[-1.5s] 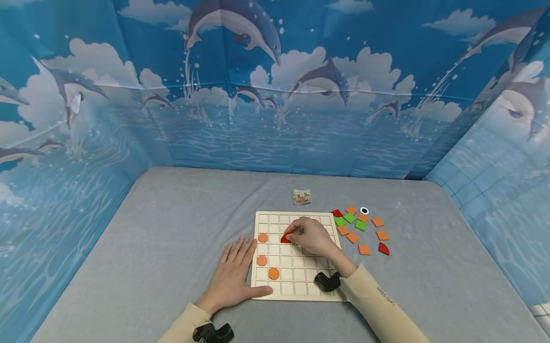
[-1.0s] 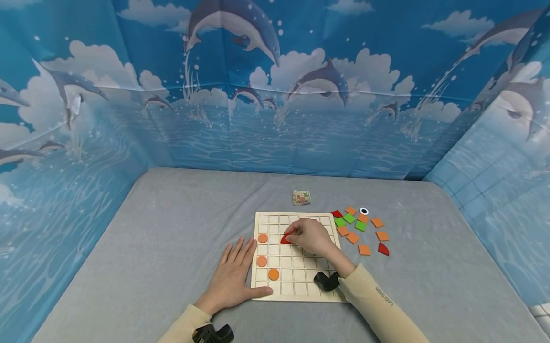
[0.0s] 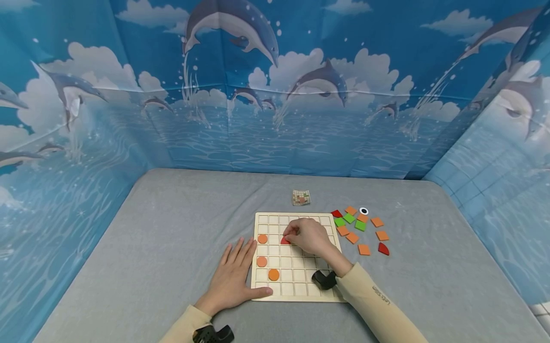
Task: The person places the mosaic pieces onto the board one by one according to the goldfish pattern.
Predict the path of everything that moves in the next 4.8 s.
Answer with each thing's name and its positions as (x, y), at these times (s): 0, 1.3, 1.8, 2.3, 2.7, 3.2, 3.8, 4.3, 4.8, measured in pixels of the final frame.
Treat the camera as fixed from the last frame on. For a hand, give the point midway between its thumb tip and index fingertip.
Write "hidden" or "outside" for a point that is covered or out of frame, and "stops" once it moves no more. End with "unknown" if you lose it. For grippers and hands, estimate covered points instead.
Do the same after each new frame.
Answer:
orange square tile: (364, 250) (364, 250) (364, 250) (364, 250) (363, 252) (362, 252) (362, 254) (355, 249) (324, 243)
right hand: (293, 238) (347, 243) (365, 248) (370, 251) (370, 254) (367, 254) (369, 255) (362, 250) (332, 246)

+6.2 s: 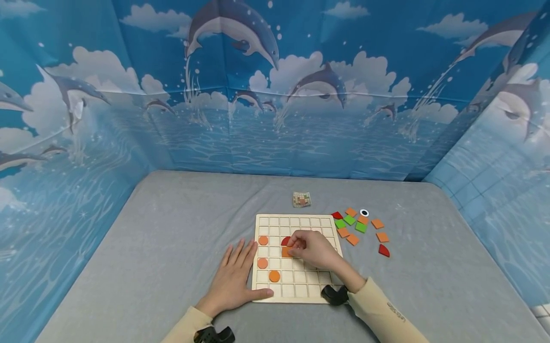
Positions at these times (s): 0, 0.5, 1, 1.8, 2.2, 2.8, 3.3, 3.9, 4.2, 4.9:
right hand: (297, 251) (297, 250) (298, 250) (299, 252) (303, 251) (334, 241) (354, 240) (360, 243) (362, 247) (360, 249)

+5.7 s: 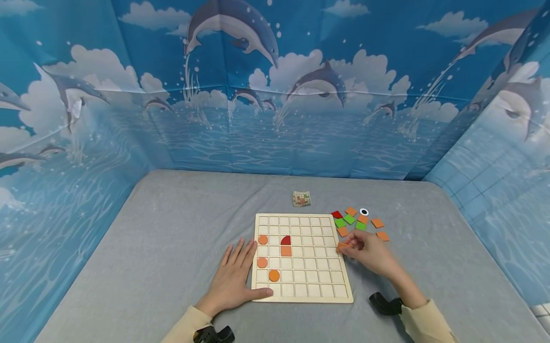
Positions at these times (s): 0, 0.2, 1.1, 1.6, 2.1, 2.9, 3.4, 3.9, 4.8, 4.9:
orange square tile: (343, 247) (332, 248) (299, 249) stops
right hand: (350, 248) (340, 247) (309, 248) (308, 250) (306, 249) (307, 249) (307, 250) (316, 242) (344, 234) (344, 234)

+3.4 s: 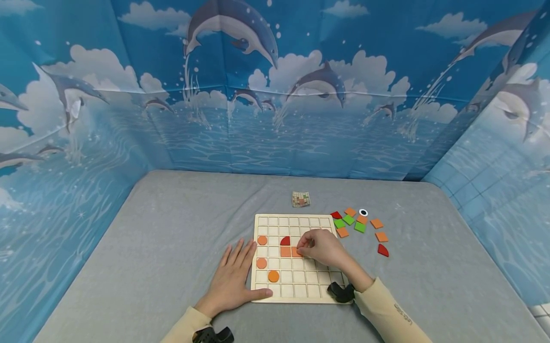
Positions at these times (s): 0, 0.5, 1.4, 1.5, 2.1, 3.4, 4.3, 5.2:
orange square tile: (343, 232) (343, 232) (343, 232) (343, 232) (343, 233) (346, 238) (344, 235) (316, 248)
right hand: (306, 251) (315, 243) (343, 234) (344, 234) (351, 234) (355, 240) (353, 235) (324, 247)

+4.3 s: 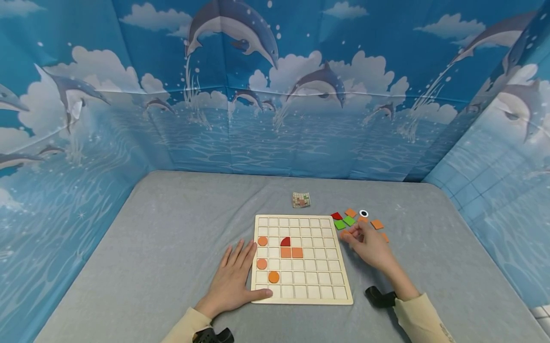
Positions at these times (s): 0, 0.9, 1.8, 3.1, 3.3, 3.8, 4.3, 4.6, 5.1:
orange square tile: (345, 235) (316, 248) (309, 252) stops
right hand: (354, 235) (325, 247) (319, 251) (317, 250) (318, 251) (317, 252) (337, 230) (356, 213) (371, 211)

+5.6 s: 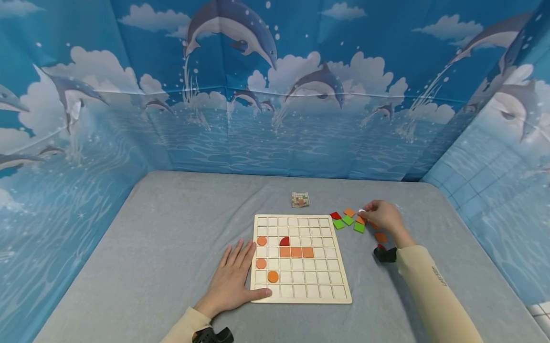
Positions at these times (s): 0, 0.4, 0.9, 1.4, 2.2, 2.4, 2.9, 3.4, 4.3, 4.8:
round black-and-white eye tile: (363, 212) (363, 212) (363, 212) (359, 211) (327, 227) (317, 233) (298, 251) (289, 261) stops
right hand: (372, 215) (373, 214) (372, 214) (368, 212) (334, 226) (325, 232) (305, 251) (298, 261) unknown

